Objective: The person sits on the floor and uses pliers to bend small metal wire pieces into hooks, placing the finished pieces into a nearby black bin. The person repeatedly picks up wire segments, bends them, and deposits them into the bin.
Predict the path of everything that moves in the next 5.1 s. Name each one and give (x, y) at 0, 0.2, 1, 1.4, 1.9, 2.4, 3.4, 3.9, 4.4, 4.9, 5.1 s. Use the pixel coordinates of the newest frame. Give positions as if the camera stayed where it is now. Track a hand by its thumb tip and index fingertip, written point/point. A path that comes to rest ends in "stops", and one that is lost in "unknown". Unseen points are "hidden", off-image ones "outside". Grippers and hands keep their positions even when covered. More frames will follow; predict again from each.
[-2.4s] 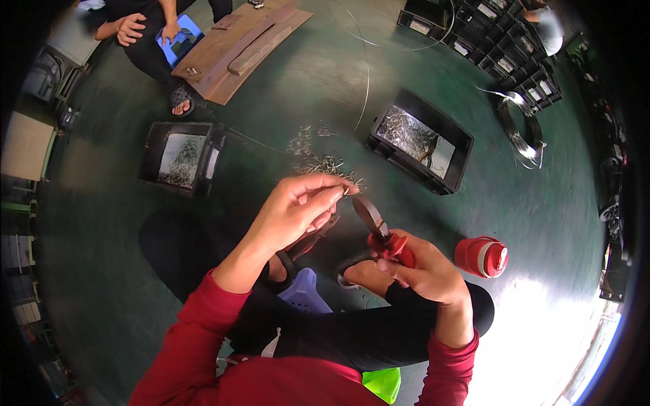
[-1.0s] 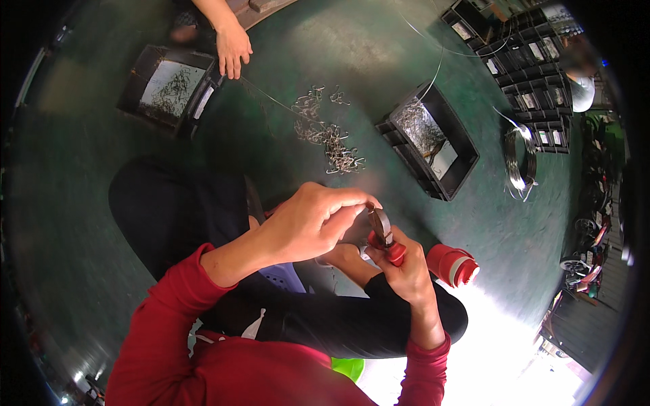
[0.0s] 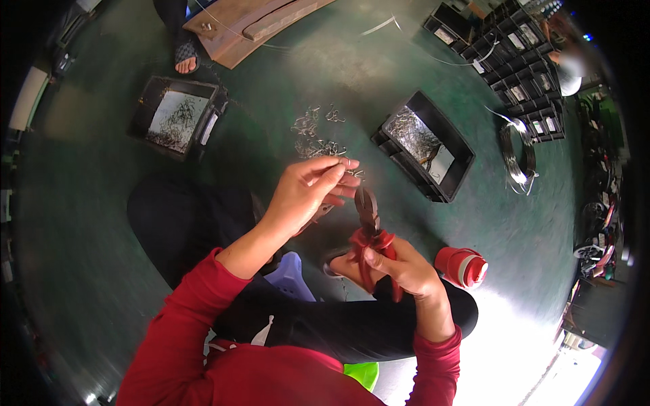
red-handled pliers: (373, 238) (362, 245) (378, 236) (380, 238) (381, 239) (388, 236) (393, 230) (414, 265) (408, 271) (408, 268) (415, 262)
small metal wire hook: (351, 171) (351, 173) (354, 189) (358, 189) (358, 192) (367, 198) (354, 186) (406, 156) hidden hidden hidden
left hand: (342, 168)/(354, 166) (342, 165)/(356, 159) (347, 187)/(357, 181) (350, 192)/(365, 193) (351, 194)/(368, 196) (354, 202)/(369, 197) (350, 190)/(357, 188) (403, 156)/(400, 154) (360, 170)/(359, 168) (359, 166)/(359, 163) (367, 157)/(366, 154)
right hand: (363, 253)/(354, 243) (363, 253)/(334, 251) (367, 249)/(370, 239) (365, 253)/(365, 247) (367, 253)/(368, 246) (372, 241)/(379, 229) (382, 245)/(389, 233) (412, 279)/(425, 266) (414, 285)/(424, 270) (416, 281)/(423, 268) (415, 273)/(426, 262)

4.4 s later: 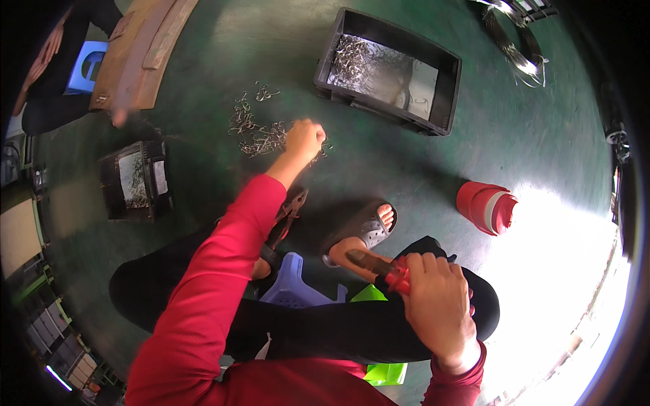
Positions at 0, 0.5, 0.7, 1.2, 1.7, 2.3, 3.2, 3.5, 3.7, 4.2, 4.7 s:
red-handled pliers: (394, 273) (393, 271) (399, 262) (325, 288) (324, 286) (342, 270) (335, 284) (344, 274) (351, 270) (354, 262) (345, 256)
small metal wire hook: hidden hidden (313, 121) (267, 214) (252, 241) (273, 238) (271, 255) (278, 253) (284, 256) (281, 256) (274, 237)
left hand: (324, 136)/(322, 135) (319, 134)/(317, 131) (310, 129)/(309, 125) (255, 216)/(255, 209) (245, 246)/(230, 215) (254, 241)/(272, 225) (257, 259)/(283, 250) (265, 260)/(290, 249) (269, 264)/(293, 249) (267, 265)/(286, 247) (260, 246)/(281, 228)
right hand: (407, 287)/(415, 269) (407, 284)/(412, 268) (401, 277)/(414, 260) (310, 308)/(305, 287) (309, 308)/(305, 285) (329, 288)/(337, 265) (321, 304)/(322, 280) (328, 288)/(335, 271) (331, 277)/(342, 264) (339, 264)/(341, 250) (328, 268)/(332, 245)

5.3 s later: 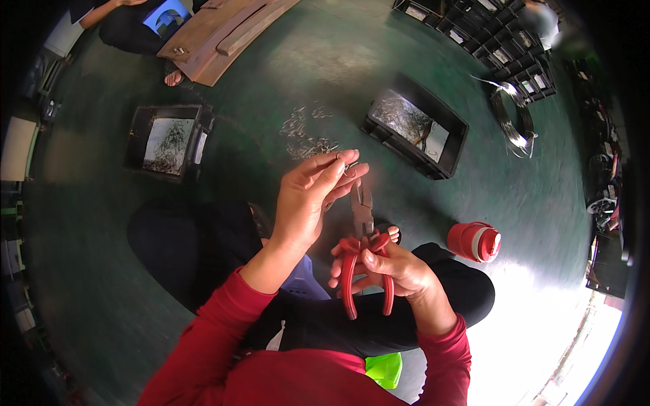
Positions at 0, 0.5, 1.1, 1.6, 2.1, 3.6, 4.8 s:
red-handled pliers: (365, 244) (383, 230) (386, 229) (394, 224) (395, 225) (414, 266) (412, 234)
small metal wire hook: (347, 165) (346, 182) (362, 186) (366, 188) (369, 190) hidden hidden
left hand: (338, 161)/(351, 153) (324, 151)/(351, 158) (353, 188)/(367, 185) (359, 190)/(373, 186) (361, 194)/(373, 187) (347, 130)/(345, 129) (355, 167)/(364, 163)
right hand: (368, 250)/(334, 252) (369, 247)/(372, 239) (371, 241)/(376, 235) (379, 232)/(387, 219) (380, 225)/(389, 211) (427, 273)/(427, 254) (404, 249)/(408, 234)

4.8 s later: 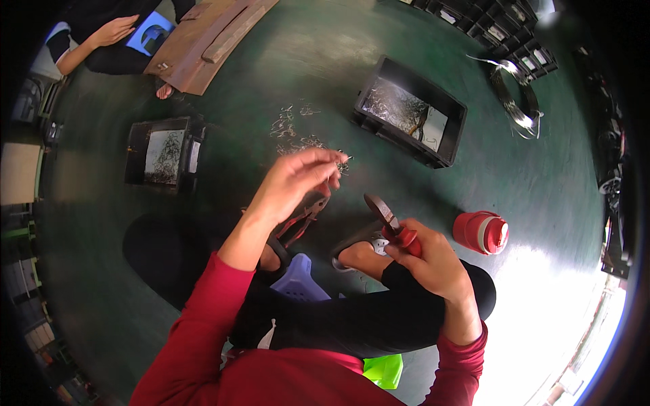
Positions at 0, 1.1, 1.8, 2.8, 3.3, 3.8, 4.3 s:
red-handled pliers: (398, 233) (379, 252) (380, 244) (350, 244) (336, 248) (345, 247) (368, 235)
small metal wire hook: (344, 160) (339, 227) (336, 227) (310, 172) (308, 186) (313, 191) (325, 198)
left hand: (328, 166)/(340, 161) (314, 231)/(344, 221) (323, 230)/(344, 217) (301, 180)/(306, 178) (299, 188)/(297, 184) (302, 191)/(303, 176) (315, 208)/(335, 194)
right hand: (389, 251)/(394, 234) (356, 267)/(364, 256) (356, 253)/(364, 244) (335, 258)/(330, 250) (329, 254)/(312, 257) (333, 254)/(323, 258) (353, 246)/(357, 236)

